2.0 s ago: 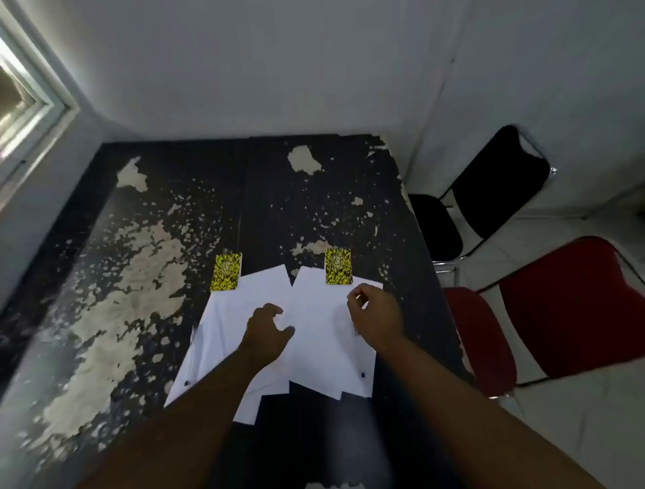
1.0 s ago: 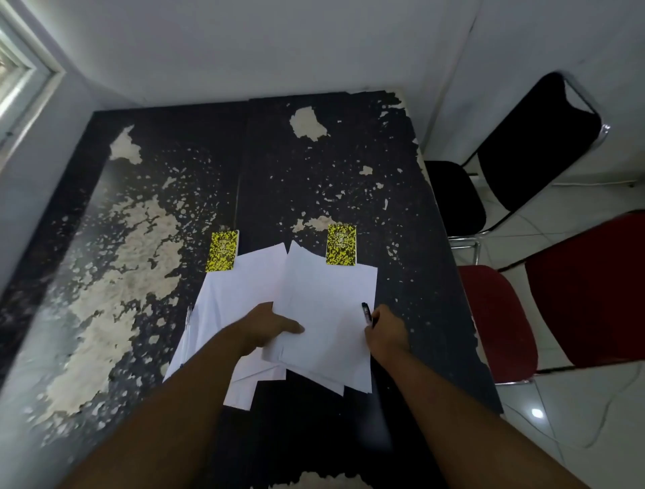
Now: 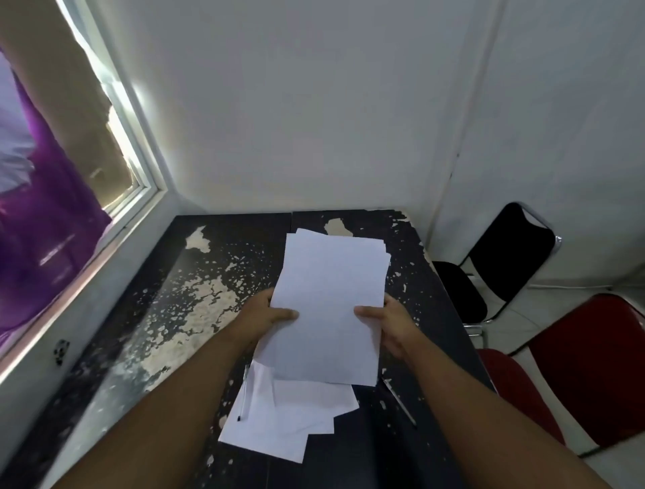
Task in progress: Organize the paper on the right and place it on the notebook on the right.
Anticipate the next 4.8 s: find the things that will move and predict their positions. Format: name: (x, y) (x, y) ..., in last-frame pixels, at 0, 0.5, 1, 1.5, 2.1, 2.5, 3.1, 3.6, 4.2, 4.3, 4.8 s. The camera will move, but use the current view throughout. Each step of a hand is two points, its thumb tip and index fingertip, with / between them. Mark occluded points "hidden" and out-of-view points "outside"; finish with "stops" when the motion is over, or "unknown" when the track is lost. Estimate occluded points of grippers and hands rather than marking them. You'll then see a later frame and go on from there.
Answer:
stack of white paper: (328, 308) (327, 309) (341, 352) (345, 357) (339, 371) (361, 359) (404, 397) (404, 389) (392, 356) (392, 355) (392, 351)
left hand: (300, 319)/(295, 301) (303, 318)/(295, 302) (319, 347)/(313, 332) (322, 351)/(313, 335) (318, 332)/(306, 322) (336, 326)/(330, 323) (372, 327)/(381, 310) (381, 311)/(376, 313) (379, 326)/(378, 324) (378, 325)/(378, 319) (372, 316)/(358, 310)
right hand: (354, 314)/(356, 300) (359, 312)/(361, 299) (372, 365)/(370, 345) (372, 375)/(377, 352) (370, 364)/(373, 348) (393, 347)/(393, 339) (431, 381)/(441, 379) (435, 360)/(436, 367) (418, 335)/(418, 339) (416, 336)/(416, 338) (422, 337)/(418, 329)

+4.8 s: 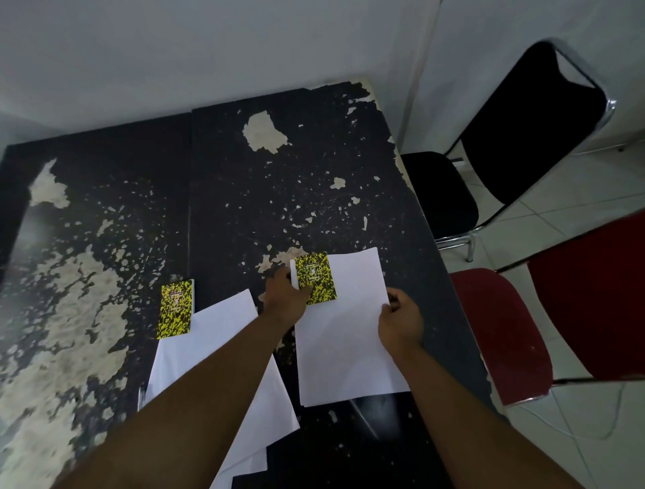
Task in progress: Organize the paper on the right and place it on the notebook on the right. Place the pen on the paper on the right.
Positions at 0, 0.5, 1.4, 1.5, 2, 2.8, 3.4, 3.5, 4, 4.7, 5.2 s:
stack of white paper: (346, 331) (343, 320) (330, 310) (330, 312) (329, 314) (329, 314) (327, 309) stops
stack of white paper: (222, 358) (222, 358) (222, 358) (222, 358) (222, 358) (222, 358) (222, 358) (222, 358) (222, 358) (222, 358) outside
small yellow patterned notebook: (315, 277) (313, 275) (303, 261) stops
clear pen with black cap: (363, 418) (363, 418) (363, 418) (363, 418) (336, 426) (351, 307) stops
left hand: (314, 288)/(296, 273) (315, 282)/(298, 248) (306, 343)/(290, 314) (306, 359)/(291, 329) (303, 393)/(286, 353) (318, 386)/(289, 330) (320, 382)/(292, 329) (319, 380)/(291, 328) (314, 373)/(289, 328) (195, 427)/(173, 396) (152, 446)/(134, 413)
right hand: (388, 308)/(383, 294) (385, 298)/(381, 286) (358, 344)/(370, 330) (355, 360)/(369, 351) (343, 432)/(353, 437) (338, 335)/(367, 307) (361, 363)/(359, 321) (359, 372)/(362, 323) (355, 366)/(362, 324) (268, 407)/(285, 365) (232, 430)/(253, 385)

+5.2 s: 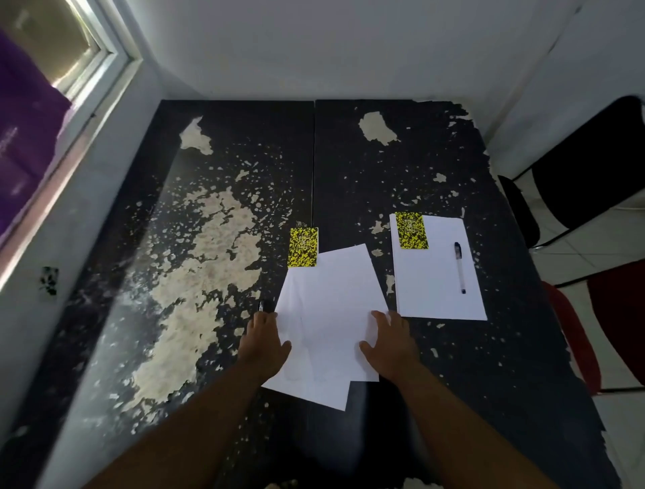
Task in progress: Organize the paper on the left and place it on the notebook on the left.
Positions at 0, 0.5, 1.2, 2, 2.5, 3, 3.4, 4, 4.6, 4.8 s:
stack of white paper: (324, 323) (326, 326) (319, 353) (340, 282) (342, 308) (354, 296) (357, 289) (376, 329) (366, 330) (355, 322)
left hand: (291, 341)/(273, 315) (284, 316)/(283, 310) (285, 324)/(280, 317) (306, 288)/(300, 274) (313, 286)/(295, 262) (315, 294)/(308, 276) (320, 305)/(313, 285) (303, 279)/(301, 256) (303, 264)/(300, 268) (300, 252)/(294, 259)
right hand: (359, 341)/(374, 312) (348, 344)/(363, 316) (351, 330)/(357, 338) (377, 297)/(376, 282) (379, 304)/(386, 286) (387, 316)/(393, 297) (385, 318)/(392, 296) (419, 334)/(412, 346) (408, 325)/(404, 321) (395, 309)/(390, 309)

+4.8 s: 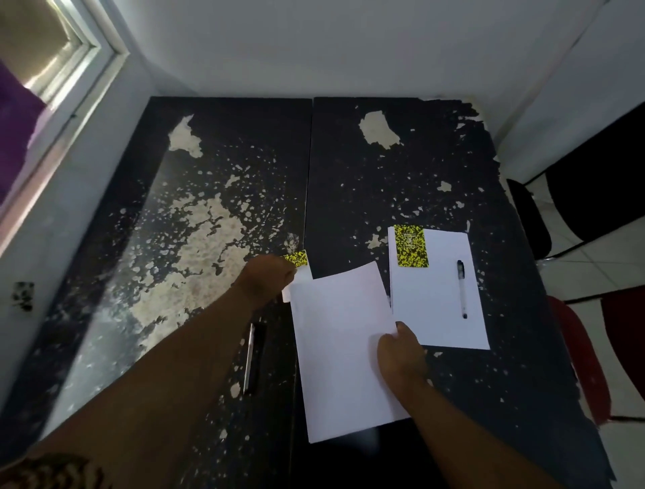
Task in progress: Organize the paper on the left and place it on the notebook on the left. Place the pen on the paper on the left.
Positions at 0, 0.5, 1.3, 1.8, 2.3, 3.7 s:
stack of white paper: (345, 351) (331, 328) (336, 303) (343, 282) stops
small yellow patterned notebook: (296, 264) (301, 285) (322, 255) (327, 242) stops
clear pen with black cap: (248, 358) (248, 358) (248, 358) (250, 331) (251, 305) (340, 326)
left hand: (288, 272)/(281, 278) (305, 307)/(300, 302) (311, 248)/(307, 246) (315, 258)/(307, 256) (284, 299)/(272, 283) (347, 333)/(344, 326)
right hand: (388, 340)/(383, 338) (366, 317)/(361, 311) (375, 314)/(369, 307) (380, 293)/(383, 268) (369, 303)/(369, 280) (359, 343)/(357, 343)

